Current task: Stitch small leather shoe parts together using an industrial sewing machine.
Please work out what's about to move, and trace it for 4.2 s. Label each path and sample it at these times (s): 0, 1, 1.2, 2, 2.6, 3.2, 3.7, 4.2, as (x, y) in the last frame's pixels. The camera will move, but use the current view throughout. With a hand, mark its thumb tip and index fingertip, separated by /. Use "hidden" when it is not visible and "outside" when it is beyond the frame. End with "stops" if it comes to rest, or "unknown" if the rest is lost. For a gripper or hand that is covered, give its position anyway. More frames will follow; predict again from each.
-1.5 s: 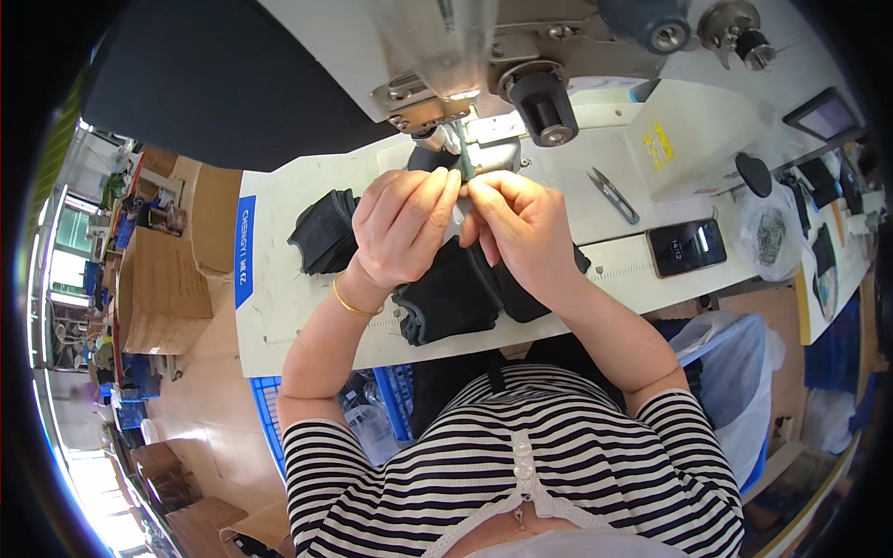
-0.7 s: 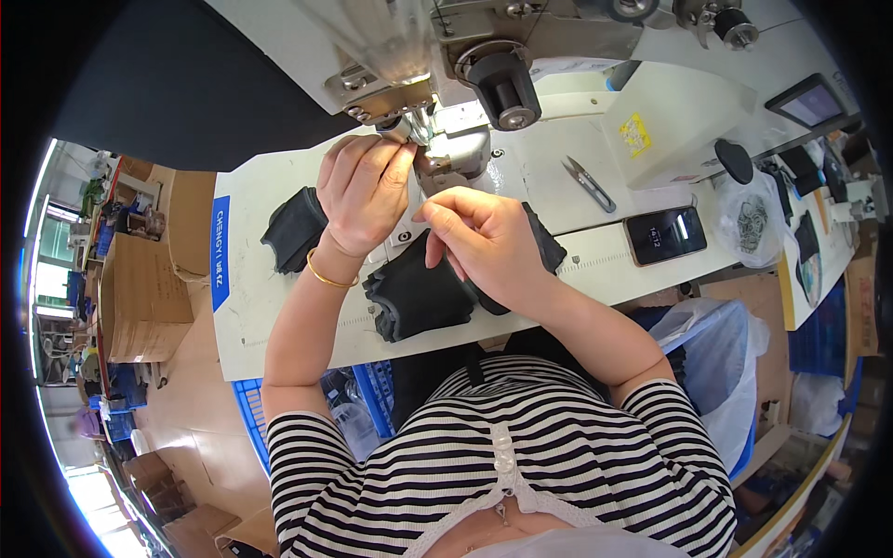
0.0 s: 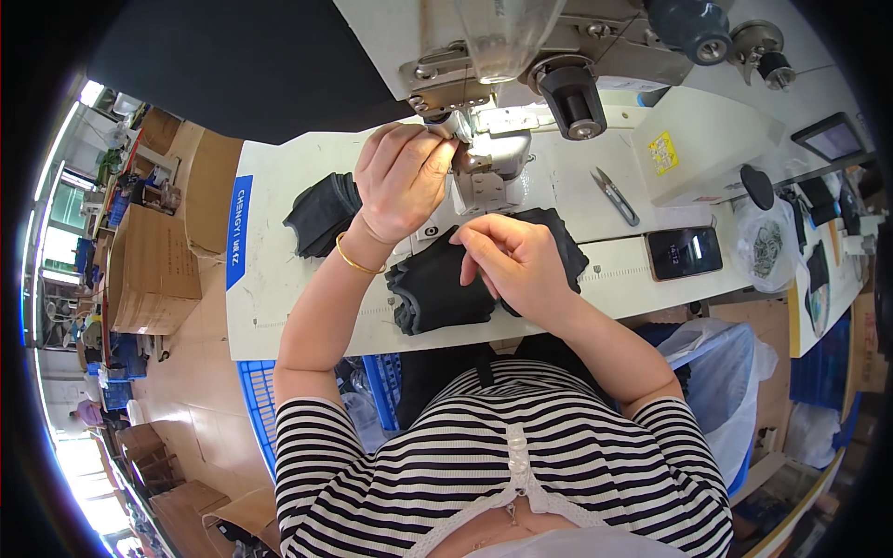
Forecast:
black leather shoe piece: (452, 153) (322, 212) stops
black leather shoe piece: hidden (523, 261) (528, 260) (517, 257) (486, 276) (485, 273) (464, 259) (448, 225)
left hand: (445, 154)/(450, 139) (391, 252)/(379, 229) (458, 262)/(448, 244) (459, 296)/(474, 281) (478, 257)/(476, 247) (481, 244)/(481, 232) (445, 215)/(444, 204) (447, 172)/(447, 164)
right hand: (467, 235)/(455, 245) (552, 248)/(565, 232) (569, 240)/(574, 234) (551, 227)/(556, 210) (510, 259)/(507, 245) (506, 251)/(508, 234) (512, 258)/(507, 245) (495, 234)/(489, 232)

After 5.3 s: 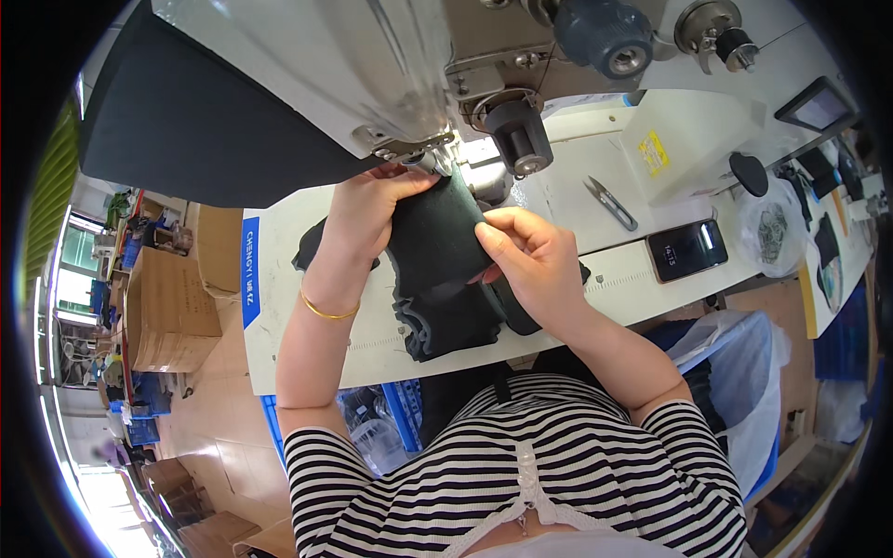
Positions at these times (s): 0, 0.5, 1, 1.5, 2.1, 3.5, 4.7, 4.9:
black leather shoe piece: (437, 234) (438, 237) (435, 222) (432, 206) (455, 205) (444, 194) (441, 174) (435, 169)
left hand: (427, 174)/(426, 158) (430, 177)/(427, 161) (422, 164)/(424, 142) (418, 169)/(416, 151) (460, 230)/(443, 191) (433, 227)/(450, 209) (432, 195)/(437, 173) (427, 184)/(432, 170)
right hand: (482, 228)/(471, 231) (489, 250)/(474, 248) (483, 235)/(469, 238) (469, 212)/(456, 216) (479, 226)/(470, 210) (479, 221)/(480, 233) (476, 219)/(468, 229) (472, 226)/(465, 238)

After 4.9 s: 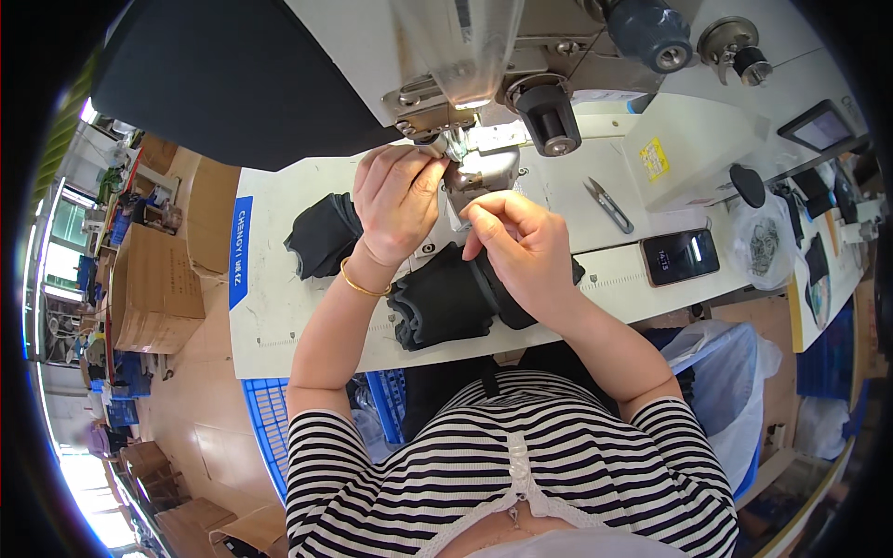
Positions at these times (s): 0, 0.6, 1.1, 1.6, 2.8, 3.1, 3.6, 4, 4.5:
black leather shoe piece: (441, 156) (441, 158) (432, 165) (326, 233) stops
black leather shoe piece: hidden hidden (517, 273) (519, 276) (481, 296) (477, 289) (477, 288) (456, 265) (451, 253)
left hand: (433, 170)/(440, 156) (437, 166)/(440, 158) (414, 170)/(414, 147) (341, 246)/(334, 226) (471, 276)/(461, 264) (472, 269)/(463, 256) (477, 256)/(478, 240) (439, 223)/(436, 206) (436, 211)/(436, 194)
right hand: (476, 215)/(468, 226) (471, 237)/(465, 246) (532, 255)/(555, 224) (537, 258)/(556, 236) (504, 270)/(499, 254) (503, 268)/(502, 253) (501, 263)/(500, 248) (505, 271)/(503, 261) (499, 261)/(497, 256)

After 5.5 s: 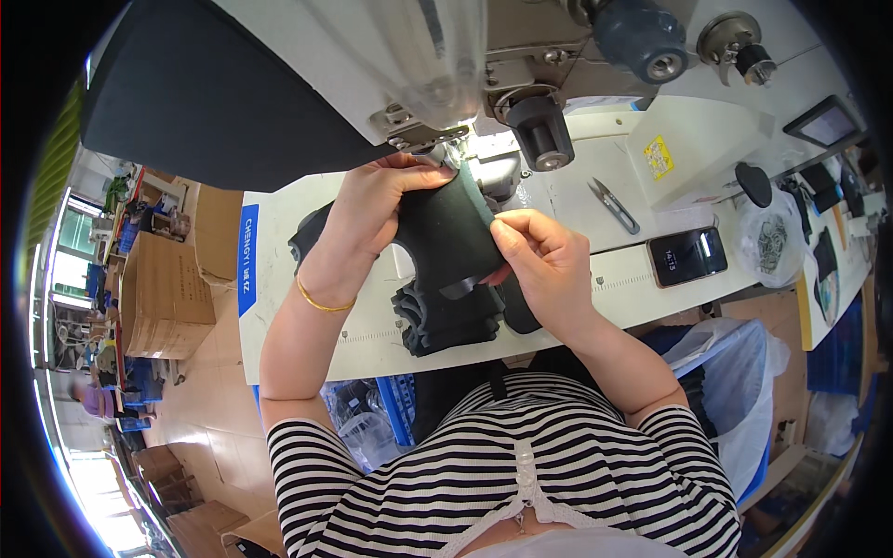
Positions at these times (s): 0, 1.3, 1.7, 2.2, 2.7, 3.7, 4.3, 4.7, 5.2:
black leather shoe piece: (446, 230) (435, 216) (433, 203) (454, 200) (440, 186) (445, 189) (448, 180) (447, 166) (437, 161)
left hand: (440, 173)/(438, 166) (423, 159)/(429, 147) (409, 132)/(412, 116) (460, 227)/(445, 186) (455, 219)/(466, 205) (453, 232)/(467, 217) (443, 227)/(457, 195) (434, 195)/(446, 172) (439, 179)/(443, 165)
right hand: (497, 226)/(482, 230) (486, 226)/(475, 226) (482, 207)/(470, 215) (474, 227)/(474, 205) (489, 219)/(479, 226) (489, 218)/(484, 235) (477, 203)/(471, 222) (476, 208)/(466, 219) (473, 218)/(465, 228)

